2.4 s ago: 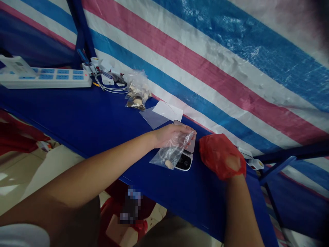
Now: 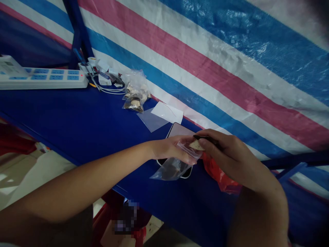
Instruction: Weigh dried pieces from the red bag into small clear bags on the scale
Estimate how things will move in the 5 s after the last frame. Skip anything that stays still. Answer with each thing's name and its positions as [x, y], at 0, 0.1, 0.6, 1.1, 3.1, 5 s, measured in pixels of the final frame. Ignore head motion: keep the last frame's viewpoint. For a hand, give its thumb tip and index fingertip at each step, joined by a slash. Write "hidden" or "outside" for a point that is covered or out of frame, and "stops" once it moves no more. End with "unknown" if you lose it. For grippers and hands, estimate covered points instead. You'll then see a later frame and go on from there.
small clear zip bag: [176, 163] [175, 163] [175, 164] [176, 160] [190, 144] [190, 144]
red plastic bag: [220, 175] [220, 175] [220, 175] [220, 175] hidden [225, 162]
handful of dried slices: [198, 144] [196, 145] [191, 147] [172, 169] [181, 142] [181, 142]
left hand: [196, 166]/[203, 155] [197, 167]/[201, 158] [198, 167]/[200, 159] [189, 160]/[202, 146] [163, 118]/[163, 117] [165, 120]/[165, 119]
right hand: [199, 142]/[190, 137] [197, 143]/[188, 141] [193, 144]/[184, 143] [205, 137]/[197, 132] unknown

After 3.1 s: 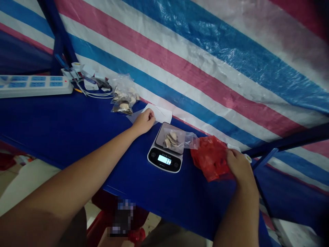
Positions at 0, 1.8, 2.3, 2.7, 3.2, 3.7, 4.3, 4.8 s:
few dried slices: hidden hidden hidden hidden [224, 147] [201, 144] [174, 140] [174, 140]

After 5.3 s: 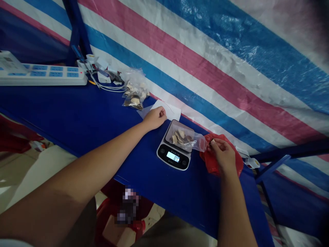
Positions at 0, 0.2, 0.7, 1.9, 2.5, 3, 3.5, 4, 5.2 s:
small clear zip bag: [187, 139] [187, 139] [187, 139] [187, 139] [187, 139] [187, 139] [187, 139] [187, 139] [155, 93]
handful of dried slices: [178, 137] [178, 137] [178, 137] [178, 137] [178, 137] [178, 137] [178, 137] [178, 137] [155, 99]
left hand: [164, 117]/[164, 116] [164, 117]/[164, 116] [164, 118]/[164, 117] [164, 118]/[164, 117] [164, 118]/[164, 117] [167, 111]/[158, 115] [169, 110]/[161, 119] [163, 109]/[157, 120] [155, 76]/[144, 71]
right hand: [211, 141]/[214, 140] [210, 141]/[214, 141] [208, 143]/[211, 139] [205, 142]/[207, 141] [215, 137]/[208, 140] [217, 139]/[224, 151] [215, 137]/[212, 148] [214, 142]/[216, 153] [213, 140]/[219, 132]

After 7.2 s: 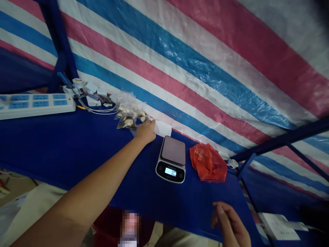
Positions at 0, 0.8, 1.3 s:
small clear zip bag: [138, 132] [180, 141] [184, 135]
left hand: [152, 132]/[155, 124] [175, 143]/[181, 142] [168, 140]/[178, 123]
right hand: [217, 206]/[213, 206] [186, 138]/[185, 140] [190, 140]/[188, 141]

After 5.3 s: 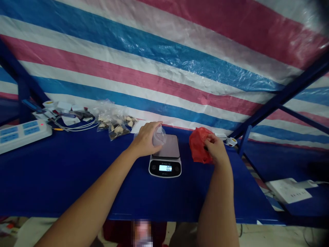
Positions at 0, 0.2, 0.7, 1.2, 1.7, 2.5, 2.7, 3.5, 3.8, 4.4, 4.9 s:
small clear zip bag: [158, 137] [159, 138] [166, 144] [167, 145] [167, 142] [155, 146] [156, 146] [169, 144] [167, 141] [168, 143] [168, 143]
few dried slices: hidden [212, 144] [177, 137] [173, 141] [166, 143] [154, 147] [156, 147] [167, 145] [167, 141] [168, 143] [168, 143]
left hand: [161, 143]/[163, 123] [161, 143]/[164, 123] [167, 152]/[173, 129] [167, 152]/[173, 127] [169, 152]/[171, 125] [152, 126]/[147, 113] [134, 121]/[132, 119] [149, 129]/[145, 137] [154, 132]/[150, 138] [148, 127]/[144, 133] [146, 127]/[141, 134]

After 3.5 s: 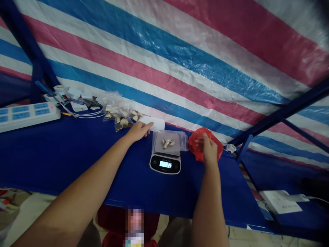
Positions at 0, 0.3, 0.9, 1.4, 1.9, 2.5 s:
right hand: [202, 134]/[198, 140] [184, 133]/[188, 129] [200, 134]/[199, 135] [207, 153]/[209, 149] [205, 151]/[210, 148] [222, 145]/[225, 146]

